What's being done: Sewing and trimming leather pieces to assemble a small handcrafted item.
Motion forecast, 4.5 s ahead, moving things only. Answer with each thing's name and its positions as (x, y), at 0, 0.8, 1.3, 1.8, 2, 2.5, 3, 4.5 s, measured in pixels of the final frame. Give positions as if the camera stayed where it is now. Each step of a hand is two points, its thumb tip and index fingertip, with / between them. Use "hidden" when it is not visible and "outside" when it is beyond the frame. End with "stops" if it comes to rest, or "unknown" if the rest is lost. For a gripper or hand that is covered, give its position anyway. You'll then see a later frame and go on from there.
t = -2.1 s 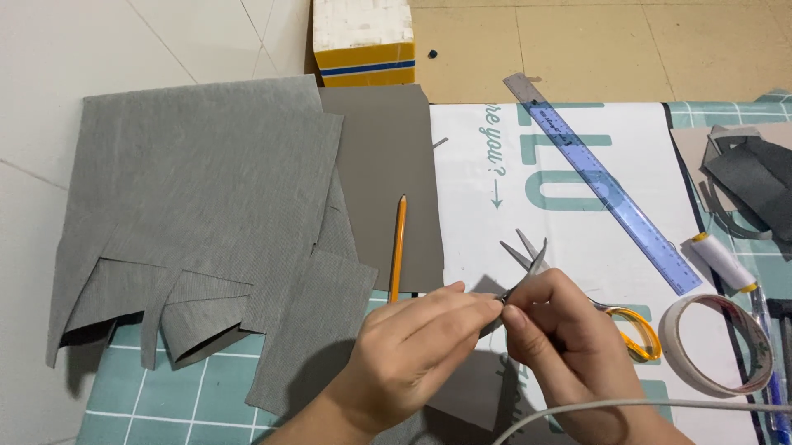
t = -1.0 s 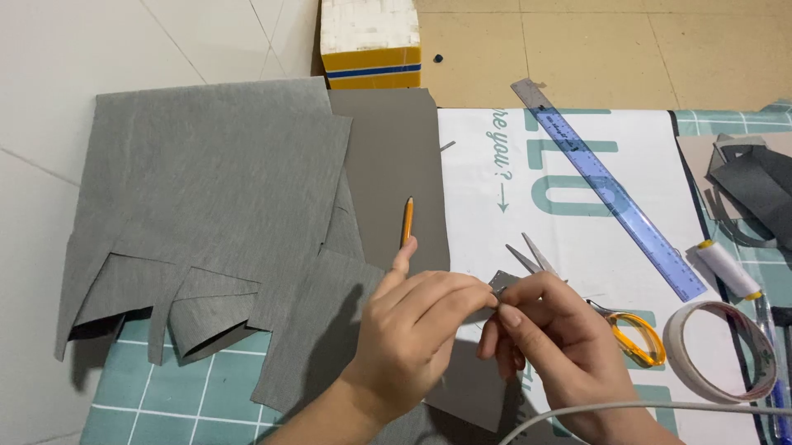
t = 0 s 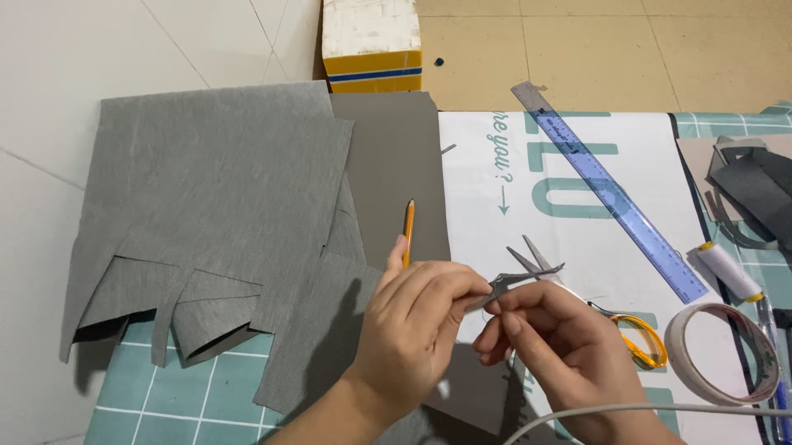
small stitched gray leather piece: (505, 284) (490, 289) (507, 285) (474, 281) (474, 273) (519, 328) (524, 331) (500, 361)
sewing needle with white thread: (497, 304) hidden hidden (472, 272) (461, 262) (500, 269) (538, 274) hidden
left hand: (474, 295)/(481, 293) (473, 297)/(476, 283) (479, 306)/(483, 292) (451, 283)/(456, 267) (444, 277)/(446, 259) (493, 336)/(504, 325) (498, 332)/(507, 331) (487, 317)/(500, 305)
right hand: (512, 322)/(495, 312) (510, 320)/(489, 304) (512, 320)/(490, 320) (505, 326)/(478, 304) (531, 309)/(511, 278) (523, 326)/(512, 325) (554, 294)/(544, 294) (735, 222)/(721, 219)

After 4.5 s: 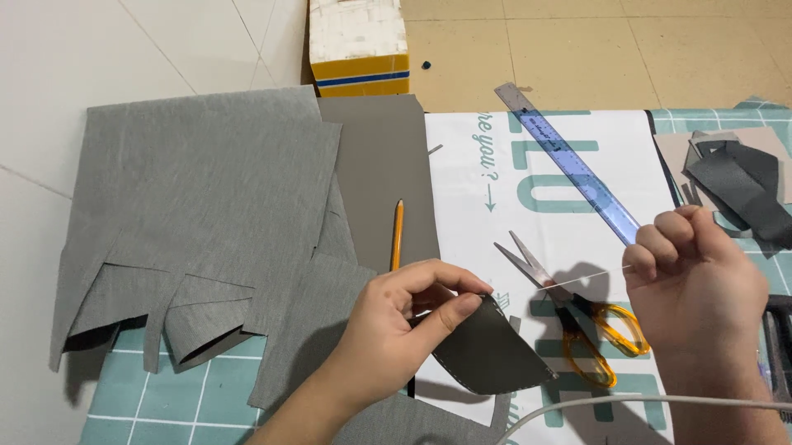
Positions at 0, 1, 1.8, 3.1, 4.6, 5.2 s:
small stitched gray leather piece: (486, 350) (465, 322) (454, 318) (468, 330) (468, 323) (490, 322)
sewing needle with white thread: hidden hidden (514, 285) (489, 292) (482, 280) (496, 288)
left hand: (473, 308)/(485, 296) (465, 284)/(493, 280) (450, 294)/(458, 271) (463, 300)/(473, 282) (471, 303)/(474, 296) (481, 317)/(488, 309)
right hand: (706, 213)/(693, 211) (495, 294)/(500, 285) (528, 284)/(521, 274) (501, 313)/(505, 313) (496, 314)/(494, 314) (502, 309)/(504, 317)

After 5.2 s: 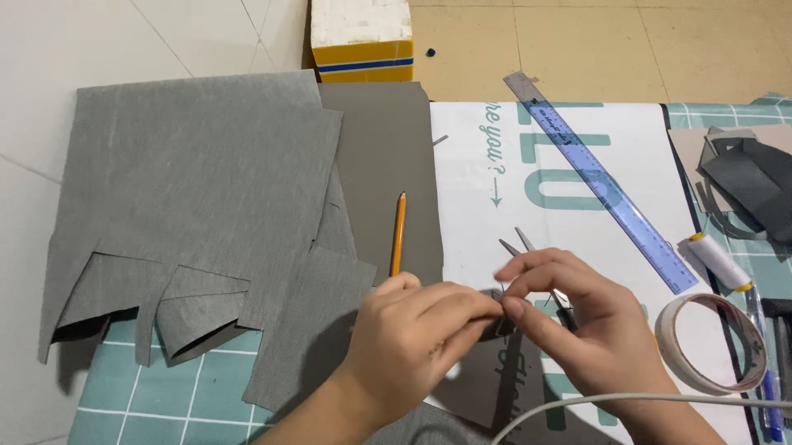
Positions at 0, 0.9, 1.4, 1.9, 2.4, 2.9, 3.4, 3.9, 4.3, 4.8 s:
small stitched gray leather piece: (496, 324) (475, 383) (472, 391) (467, 391) (493, 370) (480, 324) (496, 325) (479, 322) stops
sewing needle with white thread: (502, 288) hidden hidden hidden hidden hidden (566, 250) (508, 306) (495, 299) (496, 302)
left hand: (487, 319)/(495, 311) (487, 336)/(495, 325) (492, 353)/(511, 322) (489, 356)/(505, 322) (485, 339)/(481, 334) (478, 298)/(500, 303) (475, 301)/(478, 291) stops
right hand: (509, 310)/(510, 318) (573, 238)/(556, 240) (665, 209)/(661, 212) (740, 200)/(723, 198) (513, 342)/(503, 326) (505, 314)/(508, 302) (578, 269)/(561, 224) (524, 327)/(509, 304) (513, 326)/(509, 318) (512, 327)/(510, 321)

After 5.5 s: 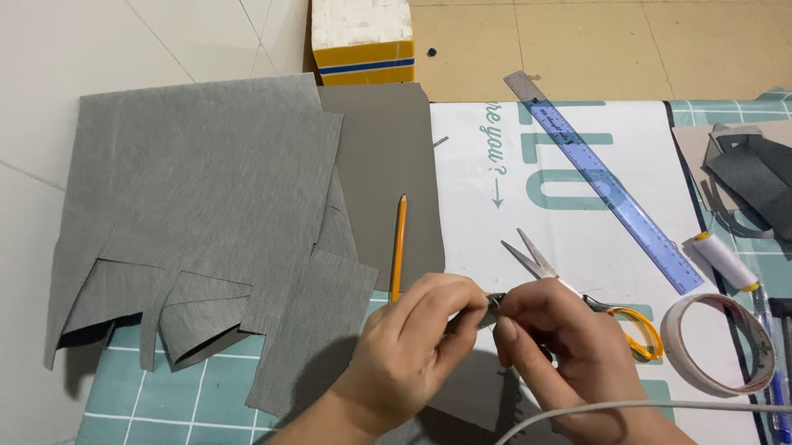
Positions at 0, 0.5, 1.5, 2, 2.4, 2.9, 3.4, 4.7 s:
small stitched gray leather piece: (488, 311) (490, 309) (474, 299) (497, 292) (478, 323) (479, 333) (482, 332) (490, 292)
left hand: (478, 314)/(478, 299) (487, 318)/(485, 305) (469, 306)/(462, 288) (472, 316)/(462, 302) (468, 307)/(467, 293) (471, 311)/(471, 293) (473, 314)/(471, 295) (462, 313)/(464, 301)
right hand: (505, 333)/(500, 321) (510, 322)/(504, 313) (508, 331)/(487, 297) (509, 338)/(501, 323) (509, 332)/(507, 323) (509, 330)/(506, 318) (511, 327)/(506, 318) (508, 338)/(490, 315)

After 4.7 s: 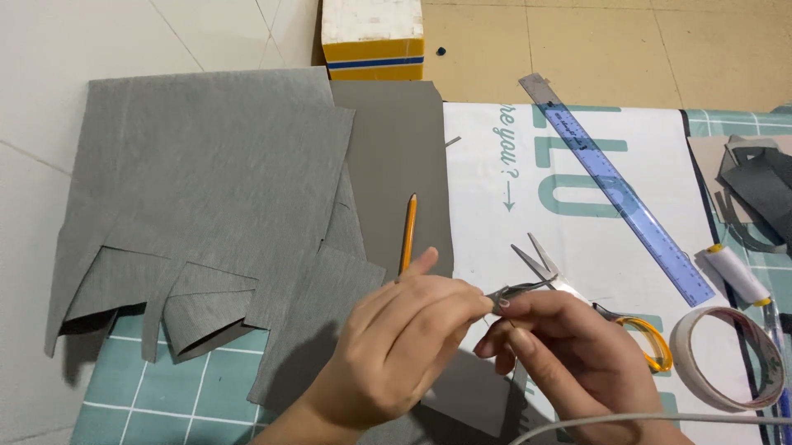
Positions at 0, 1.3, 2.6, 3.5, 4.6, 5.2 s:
small stitched gray leather piece: (505, 295) (482, 293) (508, 333) (508, 355) (478, 315) (485, 326)
sewing needle with white thread: hidden (470, 261) hidden hidden (563, 263) (510, 301)
left hand: (476, 317)/(480, 305) (464, 286)/(464, 275) (502, 329)/(505, 315) (499, 319)/(502, 318) (475, 297)/(484, 277) (481, 305)/(492, 291)
right hand: (521, 343)/(502, 318) (512, 330)/(497, 297) (663, 240)/(660, 247) (511, 326)/(532, 301) (577, 284)/(572, 271) (526, 329)/(521, 332)

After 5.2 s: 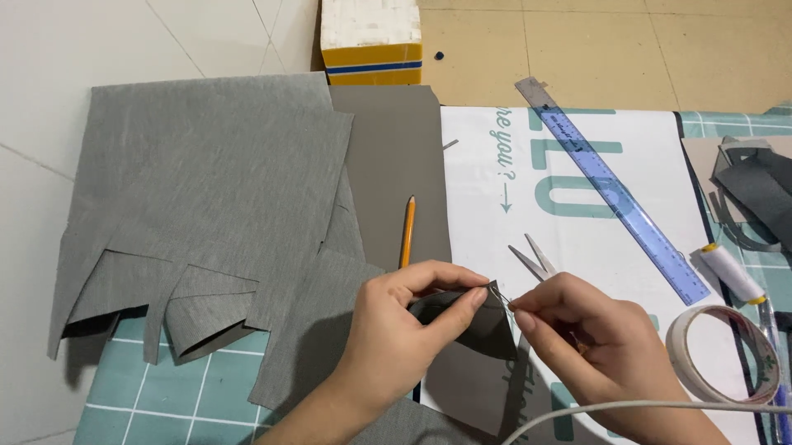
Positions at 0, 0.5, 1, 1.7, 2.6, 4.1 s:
small stitched gray leather piece: (480, 324) (482, 325) (482, 325) (491, 319) (489, 301) (471, 267)
sewing needle with white thread: (506, 300) (505, 299) (506, 298) (501, 300) (495, 290) (469, 256)
left hand: (477, 304)/(487, 289) (478, 306)/(488, 292) (480, 307)/(488, 296) (482, 312)/(488, 304) (477, 300)/(481, 296) (454, 279)/(460, 263)
right hand: (521, 328)/(517, 331) (521, 326)/(518, 328) (521, 326)/(517, 328) (508, 322)/(504, 321) (507, 317)/(493, 314) (488, 339)/(497, 348)

